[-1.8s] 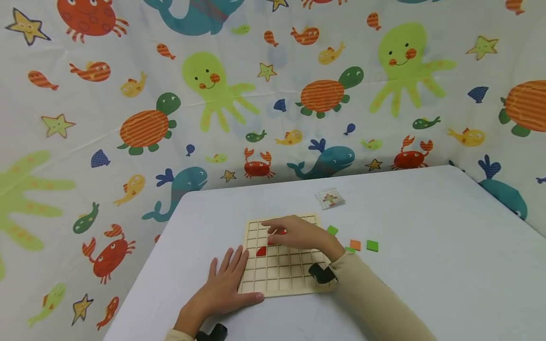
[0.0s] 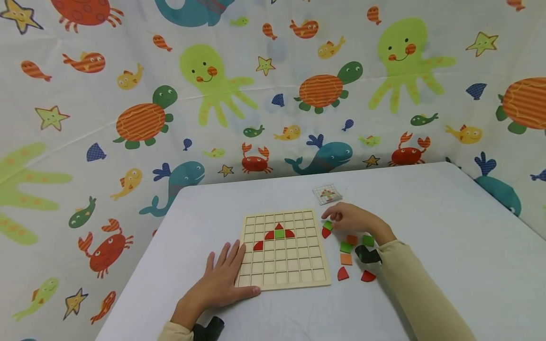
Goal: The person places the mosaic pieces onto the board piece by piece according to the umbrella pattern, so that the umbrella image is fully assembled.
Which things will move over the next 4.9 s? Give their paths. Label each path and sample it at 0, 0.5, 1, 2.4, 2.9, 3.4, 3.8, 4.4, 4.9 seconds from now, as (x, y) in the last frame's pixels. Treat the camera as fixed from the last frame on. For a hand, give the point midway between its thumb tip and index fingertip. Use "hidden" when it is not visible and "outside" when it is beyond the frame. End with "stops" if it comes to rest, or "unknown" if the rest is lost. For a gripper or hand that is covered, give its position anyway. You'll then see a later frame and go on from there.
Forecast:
green square tile: (328, 225) (333, 224) (324, 224) (265, 245) stops
right hand: (323, 225) (325, 228) (318, 221) (260, 243) (262, 246) (262, 251) (273, 235) (331, 234) (346, 242)

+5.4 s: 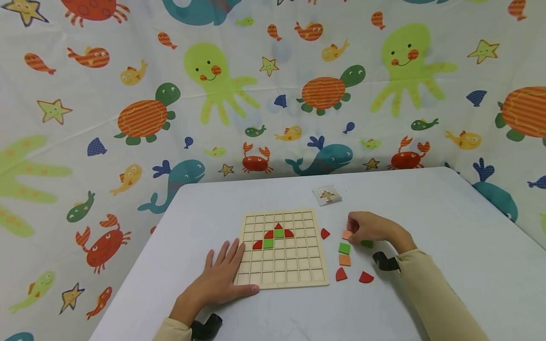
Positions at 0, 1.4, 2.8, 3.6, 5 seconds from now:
orange square tile: (347, 235) (309, 225) (279, 243) stops
right hand: (346, 239) (306, 226) (274, 243) (277, 241) (361, 242)

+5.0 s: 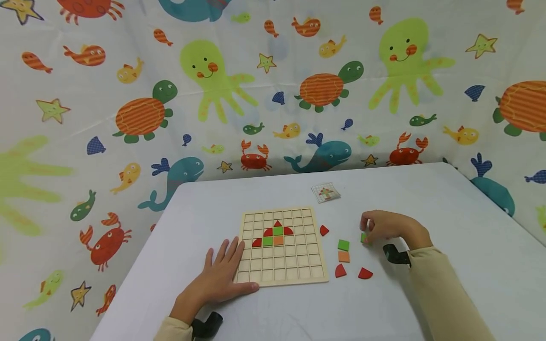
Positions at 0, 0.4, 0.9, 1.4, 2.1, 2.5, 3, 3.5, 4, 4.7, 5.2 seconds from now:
green square tile: (364, 238) (356, 229) (348, 221) (328, 212) (295, 225) (289, 234) (289, 239) stops
right hand: (361, 239) (353, 232) (343, 219) (324, 211) (291, 224) (286, 233) (284, 237) (285, 237) (290, 229) (317, 226) (321, 233)

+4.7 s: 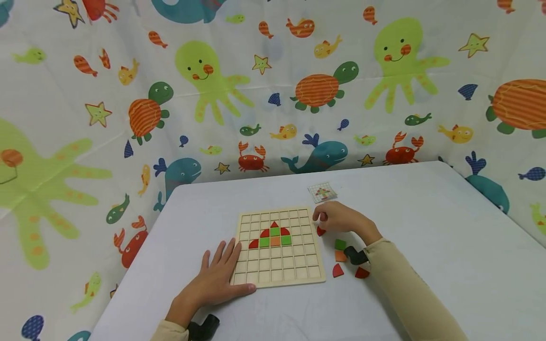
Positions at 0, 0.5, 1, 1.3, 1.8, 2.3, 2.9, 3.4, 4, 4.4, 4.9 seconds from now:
red quarter-circle tile: (321, 231) (321, 230) (323, 226) (316, 219) (305, 224) (298, 233) (297, 240) stops
right hand: (313, 226) (317, 232) (319, 225) (311, 218) (300, 223) (293, 233) (291, 237) (291, 236) (293, 236) (303, 232) (328, 233)

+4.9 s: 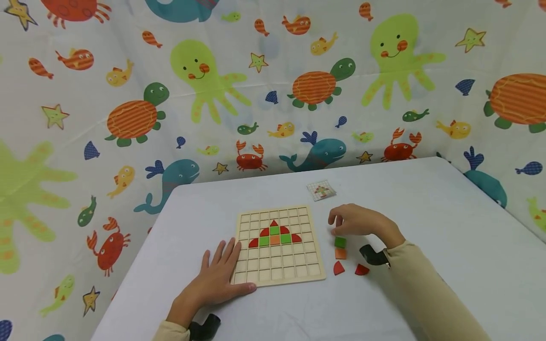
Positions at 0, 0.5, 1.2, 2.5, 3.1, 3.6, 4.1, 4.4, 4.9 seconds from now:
green square tile: (340, 242) (338, 241) (333, 237) (292, 238) (277, 248) stops
right hand: (327, 232) (336, 243) (329, 239) (286, 237) (272, 248) (269, 248) (268, 248) (272, 244) (309, 236)

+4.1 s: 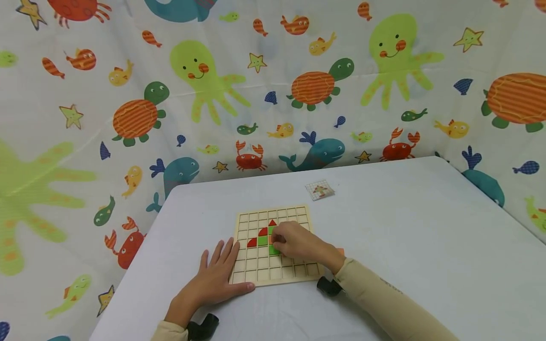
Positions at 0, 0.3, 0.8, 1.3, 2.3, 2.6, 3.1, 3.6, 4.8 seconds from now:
orange square tile: (340, 252) (340, 252) (340, 252) (338, 251) (329, 244) (322, 242) (299, 247) (274, 254) (273, 258)
right hand: (267, 248) (271, 243) (308, 235) (328, 250) (324, 244) (317, 240) (294, 246) (270, 255) (293, 248)

